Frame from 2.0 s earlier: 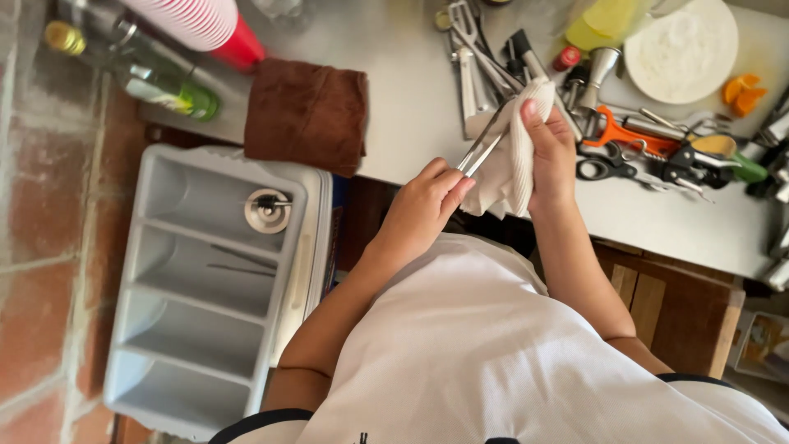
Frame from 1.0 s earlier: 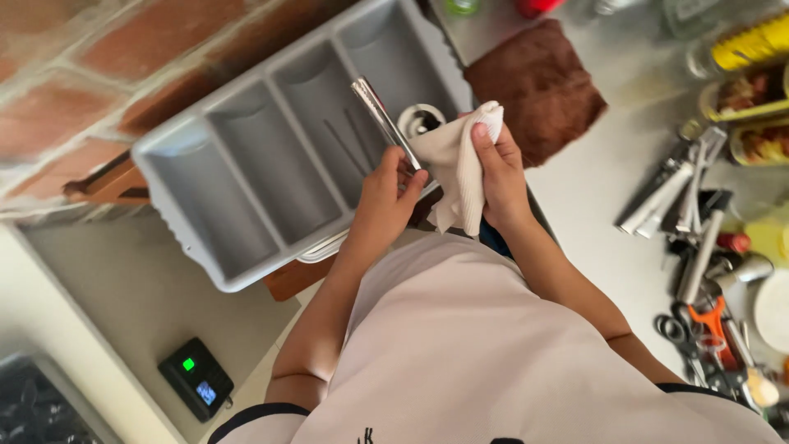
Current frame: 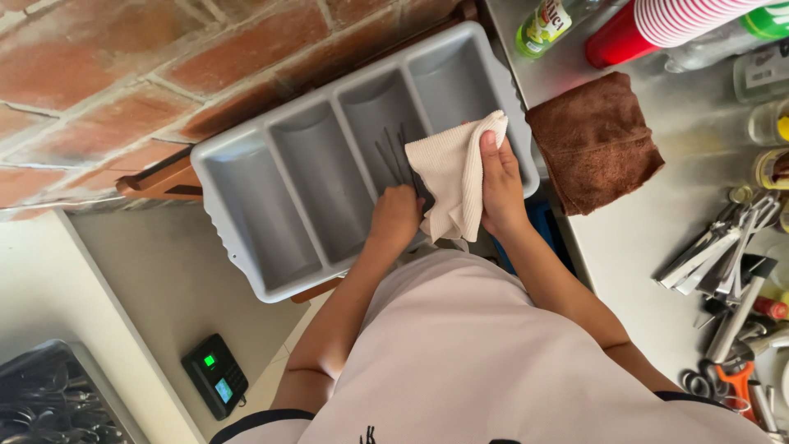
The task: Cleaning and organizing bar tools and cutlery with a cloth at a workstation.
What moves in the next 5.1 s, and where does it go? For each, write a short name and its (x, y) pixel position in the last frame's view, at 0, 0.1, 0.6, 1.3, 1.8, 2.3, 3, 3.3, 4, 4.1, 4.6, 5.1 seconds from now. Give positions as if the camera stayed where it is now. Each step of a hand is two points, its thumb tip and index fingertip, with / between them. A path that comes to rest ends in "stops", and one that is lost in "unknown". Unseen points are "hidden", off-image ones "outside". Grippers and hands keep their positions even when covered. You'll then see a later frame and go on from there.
white ribbed cloth: (454, 173) (462, 173) (603, 248) (705, 378) (780, 406) (778, 374) (788, 363) outside (788, 377) (786, 376) outside outside
small steel ice tongs: (408, 163) (406, 160) (558, 290) stops
small steel ice tongs: (694, 257) (694, 257) (694, 257) (694, 257) (680, 277) (676, 286) (748, 323) (762, 333) (761, 344) (771, 351) (769, 346) (786, 327)
left hand: (423, 201)/(412, 206) (429, 191)/(425, 193) (564, 238)/(566, 225) (674, 368)/(672, 359) (692, 324)/(687, 300) (680, 323)/(674, 309) (763, 349)/(760, 345) (769, 357)/(765, 351) (767, 371)/(743, 363) outside/(767, 368) (758, 357)/(759, 363) (783, 368)/(768, 348)
right hand: (489, 133)/(464, 127) (504, 134)/(480, 129) (670, 214)/(617, 196) (753, 393)/(731, 370) outside outside outside outside outside outside outside outside

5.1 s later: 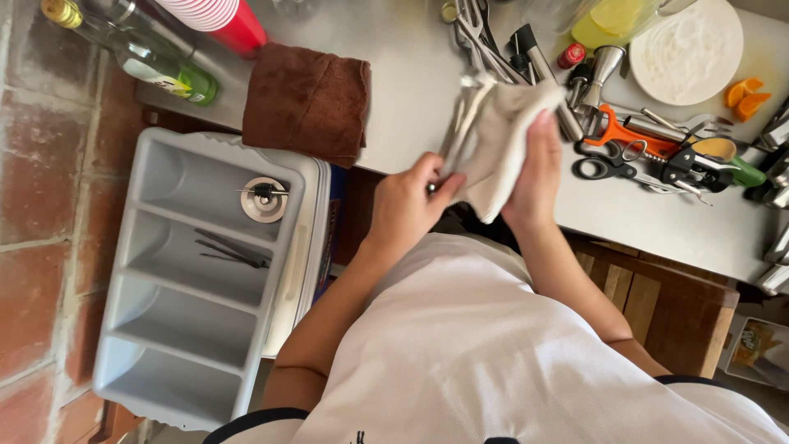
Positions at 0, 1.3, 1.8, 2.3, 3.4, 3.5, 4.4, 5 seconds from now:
white ribbed cloth: (503, 142) (320, 130) (181, 180) (138, 217) (444, 157) (479, 155) (535, 142) (505, 133)
small steel ice tongs: (459, 133) (256, 171) (156, 217) (141, 225) (228, 257) stops
fork-tipped steel serving tongs: (486, 47) (486, 47) (486, 47) (486, 47) (486, 47) (486, 47) (458, 84) (426, 123)
left hand: (462, 177)/(442, 169) (282, 202)/(291, 196) (203, 236)/(192, 218) (182, 246)/(176, 233) (397, 187)/(395, 171) (429, 182)/(428, 168) (480, 129)/(468, 139) (438, 157)/(417, 178)
right hand: (554, 117)/(533, 95) (339, 92)/(326, 80) (177, 141)/(177, 131) (126, 181)/(127, 184) (484, 124)/(462, 122) (523, 127)/(499, 123) (559, 134)/(541, 127) (520, 121)/(506, 115)

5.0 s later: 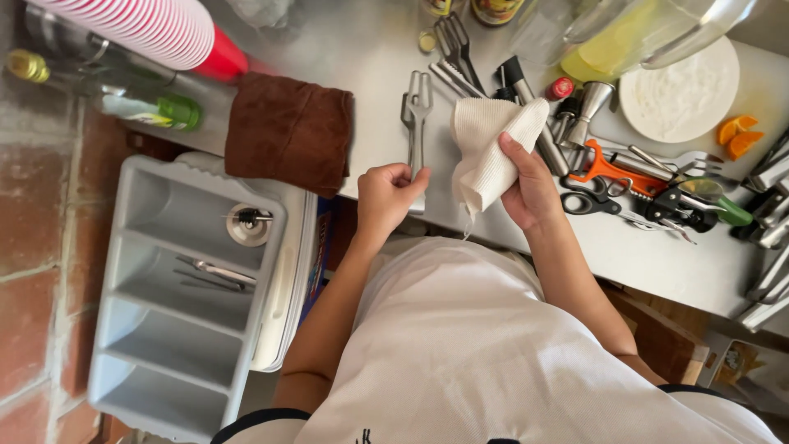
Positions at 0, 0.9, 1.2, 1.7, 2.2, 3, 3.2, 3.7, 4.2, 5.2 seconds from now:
white ribbed cloth: (493, 148) (484, 142) (494, 132) (462, 164) (449, 161) (334, 153) (284, 158) (178, 200) (121, 200) (115, 255)
fork-tipped steel serving tongs: (417, 138) (443, 154) (437, 159) (433, 142) (428, 153) (291, 143) (272, 153) (211, 209) (183, 240) (189, 223)
left hand: (428, 171)/(408, 191) (418, 202)/(413, 210) (408, 211)/(398, 220) (403, 203)/(398, 186) (402, 205)/(386, 175) (240, 215)/(265, 195) (218, 233)/(218, 205) (150, 285)/(149, 259) (109, 339)/(116, 318) (196, 280)/(175, 259)
right hand: (508, 137)/(495, 130) (477, 120)/(468, 107) (489, 114)/(482, 101) (465, 130)/(459, 119) (448, 136)/(440, 128) (318, 133)/(333, 113) (264, 145)/(277, 120) (142, 194)/(161, 175) (74, 194)/(100, 166) (81, 260)/(98, 240)

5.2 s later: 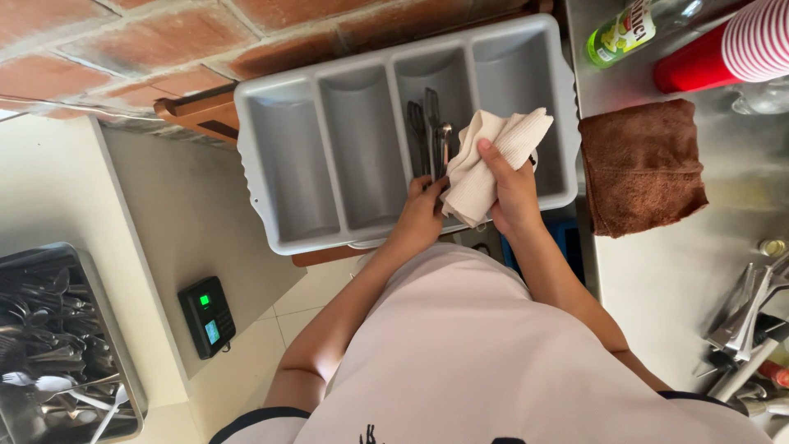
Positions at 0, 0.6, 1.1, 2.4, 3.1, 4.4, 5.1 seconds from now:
white ribbed cloth: (489, 160) (485, 165) (467, 186) (263, 303) (273, 294) (338, 268) (412, 274)
fork-tipped steel serving tongs: (428, 146) (432, 138) (400, 145) stops
left hand: (439, 206)/(445, 177) (438, 202)/(441, 167) (392, 217)/(377, 179) (196, 403)/(179, 378) (214, 391)/(207, 361) (269, 351)/(269, 319) (349, 337)/(356, 308)
right hand: (485, 144)/(481, 133) (483, 147)/(478, 137) (486, 163)/(468, 153) (258, 282)/(250, 275) (271, 275)/(261, 270) (352, 250)/(333, 236) (440, 266)/(413, 244)

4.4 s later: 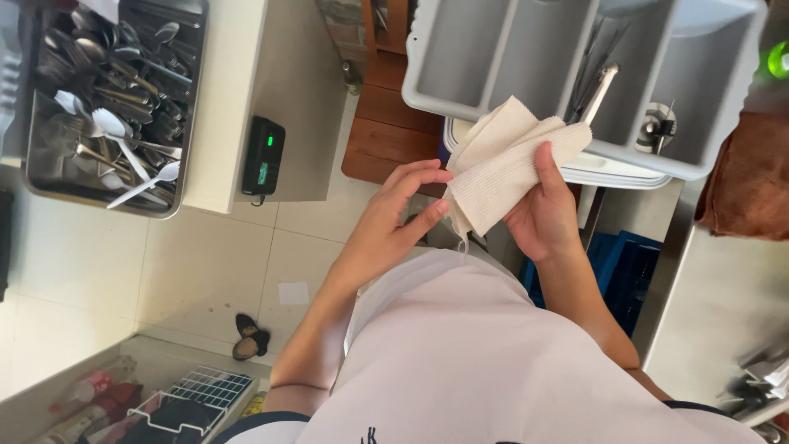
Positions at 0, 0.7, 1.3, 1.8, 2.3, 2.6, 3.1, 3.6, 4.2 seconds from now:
white ribbed cloth: (508, 164) (572, 203) (688, 267) outside outside outside outside outside outside
left hand: (447, 204)/(449, 176) (526, 227)/(536, 204) (648, 258)/(662, 240) (705, 358)/(712, 347) outside outside (716, 420)/(716, 404) (713, 410)/(713, 393) (726, 411)/(722, 401)
right hand: (553, 145)/(510, 132) (624, 201)/(579, 176) (741, 287)/(694, 247) outside outside outside outside outside outside

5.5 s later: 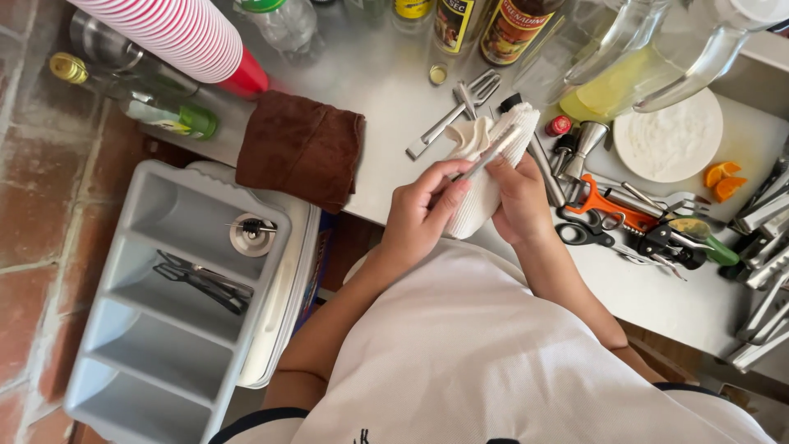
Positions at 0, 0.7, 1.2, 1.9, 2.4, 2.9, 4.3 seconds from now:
white ribbed cloth: (491, 166) (526, 157) (501, 168) (537, 140) (488, 169) (474, 160) (173, 227)
small serrated steel tongs: (483, 158) (463, 154) (469, 171) (458, 149) (462, 154) (433, 168) (162, 250)
left hand: (466, 187)/(470, 169) (441, 186)/(446, 164) (461, 192)/(466, 166) (437, 183)/(442, 160) (441, 192)/(435, 156) (414, 194)/(411, 201) (170, 280)/(135, 276)
right hand: (495, 154)/(483, 144) (549, 136)/(538, 122) (502, 149)/(495, 141) (557, 118)/(551, 104) (490, 148)/(485, 139) (481, 132)/(475, 126) (145, 210)/(156, 206)

